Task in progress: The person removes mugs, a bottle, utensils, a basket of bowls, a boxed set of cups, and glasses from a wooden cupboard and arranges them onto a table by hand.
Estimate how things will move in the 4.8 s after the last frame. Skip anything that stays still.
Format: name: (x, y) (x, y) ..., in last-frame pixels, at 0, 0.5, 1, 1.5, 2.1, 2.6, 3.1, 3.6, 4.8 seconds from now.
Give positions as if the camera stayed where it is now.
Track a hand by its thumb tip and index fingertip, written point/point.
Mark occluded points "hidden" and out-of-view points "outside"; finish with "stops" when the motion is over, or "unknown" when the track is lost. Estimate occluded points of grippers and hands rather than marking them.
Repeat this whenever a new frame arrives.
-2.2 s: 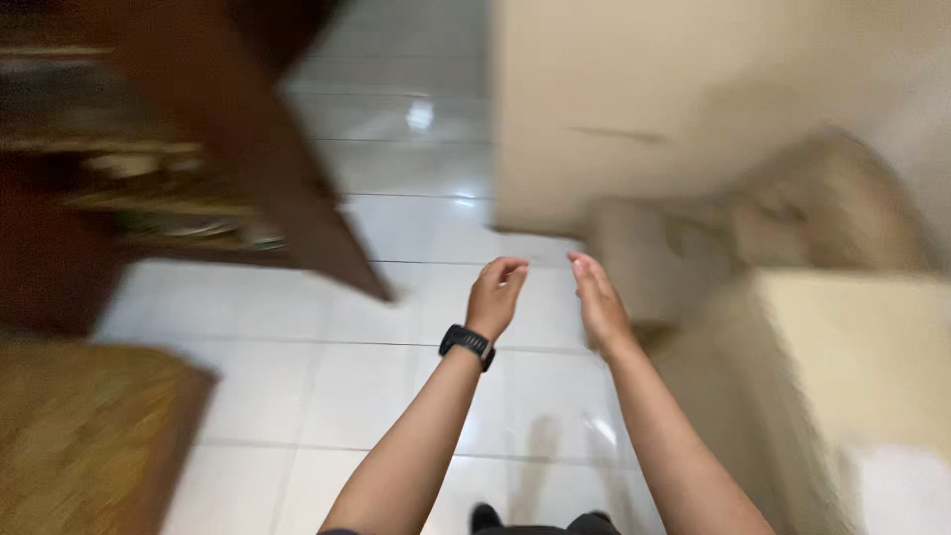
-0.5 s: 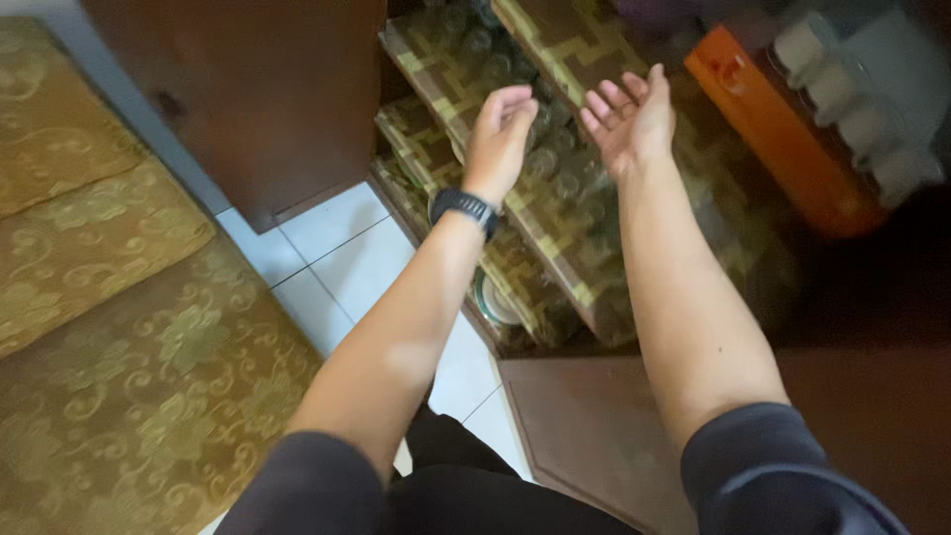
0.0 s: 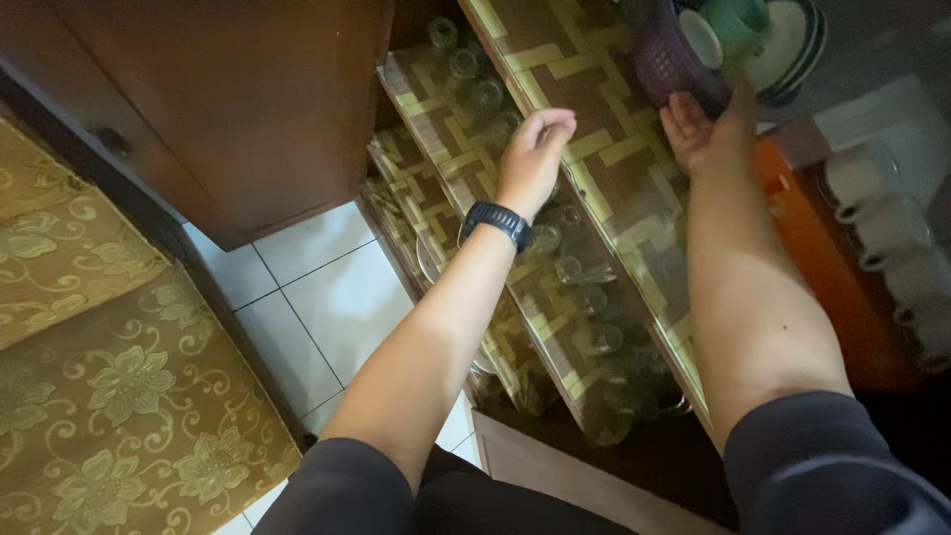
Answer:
purple basket of bowls and lids: (724, 52) (698, 78) (614, 124) (582, 368) outside outside outside outside outside
left hand: (567, 120)/(571, 115) (561, 139)/(566, 136) (492, 132)/(497, 118) (481, 295)/(522, 281) outside outside outside outside outside
right hand: (752, 81)/(720, 107) (712, 122)/(684, 125) (639, 203)/(617, 197) (609, 437)/(586, 420) outside outside outside outside outside

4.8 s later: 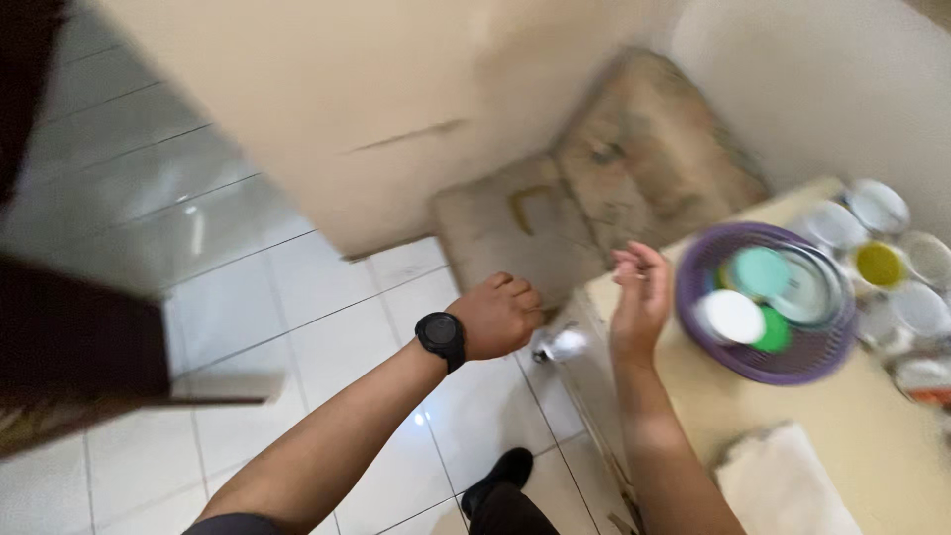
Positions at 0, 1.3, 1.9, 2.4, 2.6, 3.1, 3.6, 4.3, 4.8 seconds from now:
left hand: (522, 328)/(525, 324) outside outside outside outside outside outside outside outside
right hand: (631, 265)/(636, 248) outside outside outside outside outside outside outside outside

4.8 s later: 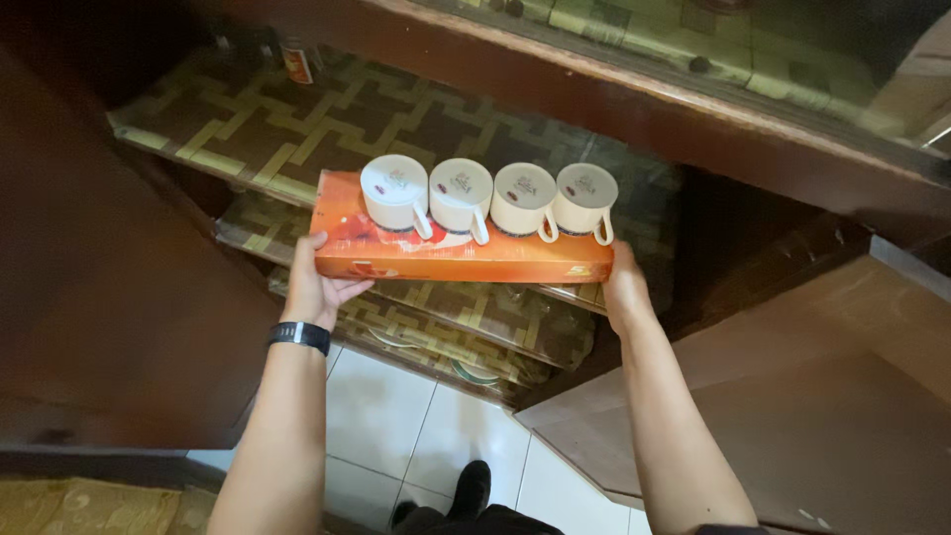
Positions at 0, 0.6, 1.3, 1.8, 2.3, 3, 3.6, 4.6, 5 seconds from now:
orange box with four white cups on top: (467, 226) (476, 288) outside outside hidden hidden hidden hidden hidden
left hand: (320, 231)/(348, 228) (325, 269)/(353, 258) (433, 429)/(467, 425) outside outside unknown
right hand: (618, 241)/(594, 241) (649, 307)/(622, 291) outside outside unknown

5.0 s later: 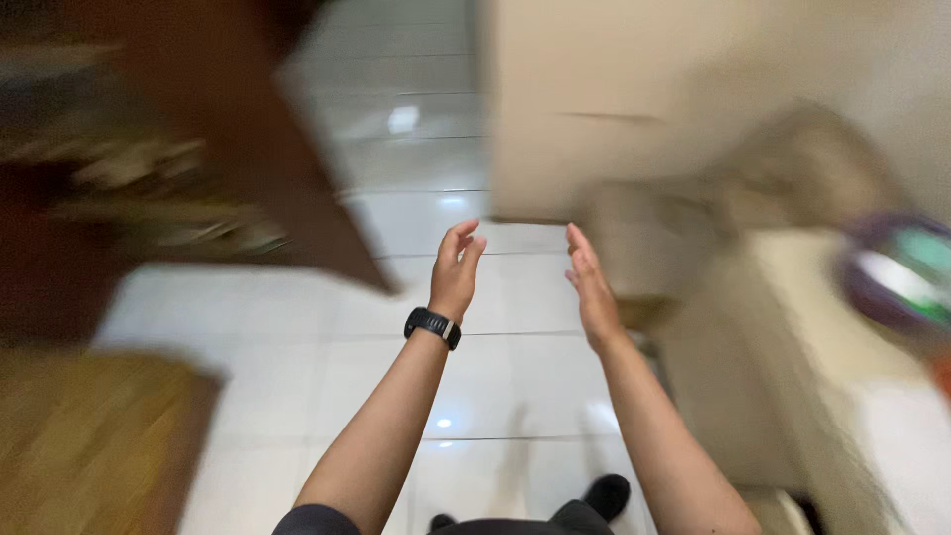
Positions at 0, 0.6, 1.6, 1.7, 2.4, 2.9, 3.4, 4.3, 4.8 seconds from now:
pair of plain clear glass mugs: hidden hidden hidden hidden outside outside outside outside (113, 144)
pair of glass mugs, one with a red label: hidden hidden hidden hidden outside outside outside (68, 74) (192, 156)
left hand: (481, 241)/(477, 225) (64, 243)/(56, 226) outside outside outside outside outside outside (79, 136)/(79, 152)
right hand: (583, 255)/(574, 231) (146, 170)/(168, 149) outside outside outside outside outside (86, 64)/(73, 71) (211, 153)/(198, 151)

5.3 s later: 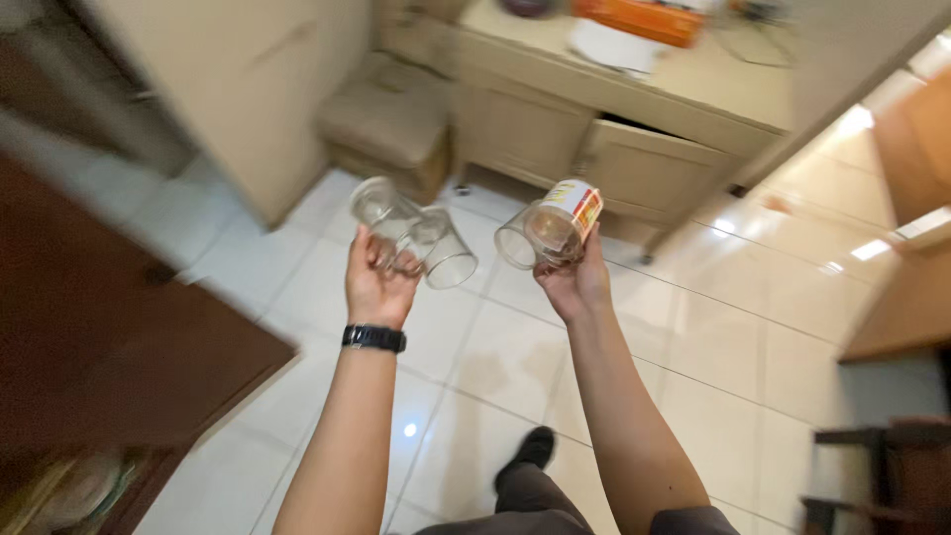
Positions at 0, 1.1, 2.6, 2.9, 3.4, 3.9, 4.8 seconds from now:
pair of plain clear glass mugs: (413, 230) (662, 63) (657, 99) (649, 107) (665, 90) (689, 63) (719, 6)
pair of glass mugs, one with a red label: (550, 227) (736, 89) (749, 65) (743, 66) (745, 59) (768, 24) outside
left hand: (357, 229)/(369, 262) (642, 58)/(639, 66) (667, 123)/(664, 125) (665, 131)/(662, 134) (684, 122)/(675, 116) (717, 106)/(695, 94) (723, 36)/(721, 22)
right hand: (597, 226)/(565, 217) (723, 96)/(737, 106) (717, 77)/(715, 80) (714, 80)/(712, 83) (714, 73)/(709, 72) (760, 49)/(766, 34) (748, 6)/outside

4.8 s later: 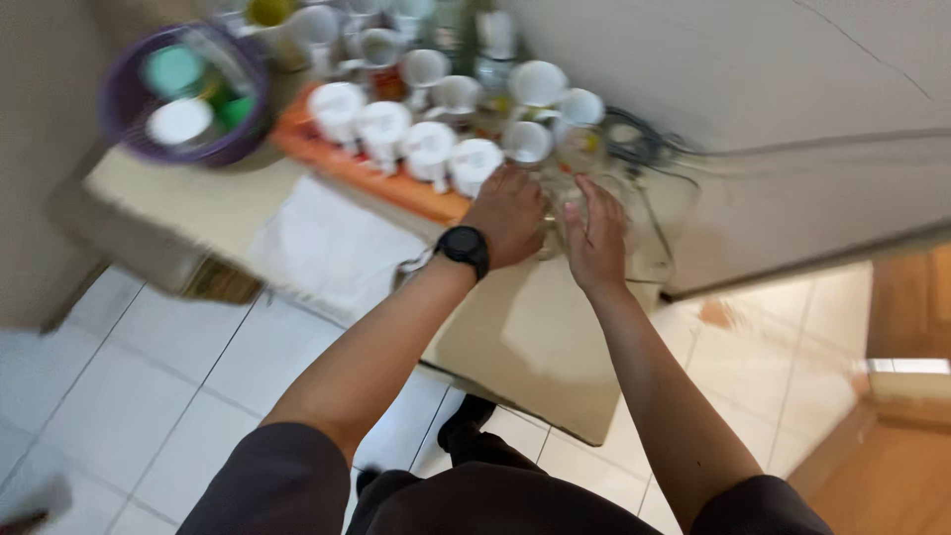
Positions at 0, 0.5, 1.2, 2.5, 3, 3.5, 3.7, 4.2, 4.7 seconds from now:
left hand: (537, 240)/(540, 208) (147, 385)/(131, 366) outside unknown
right hand: (566, 209)/(578, 180) (154, 325)/(157, 278) outside unknown

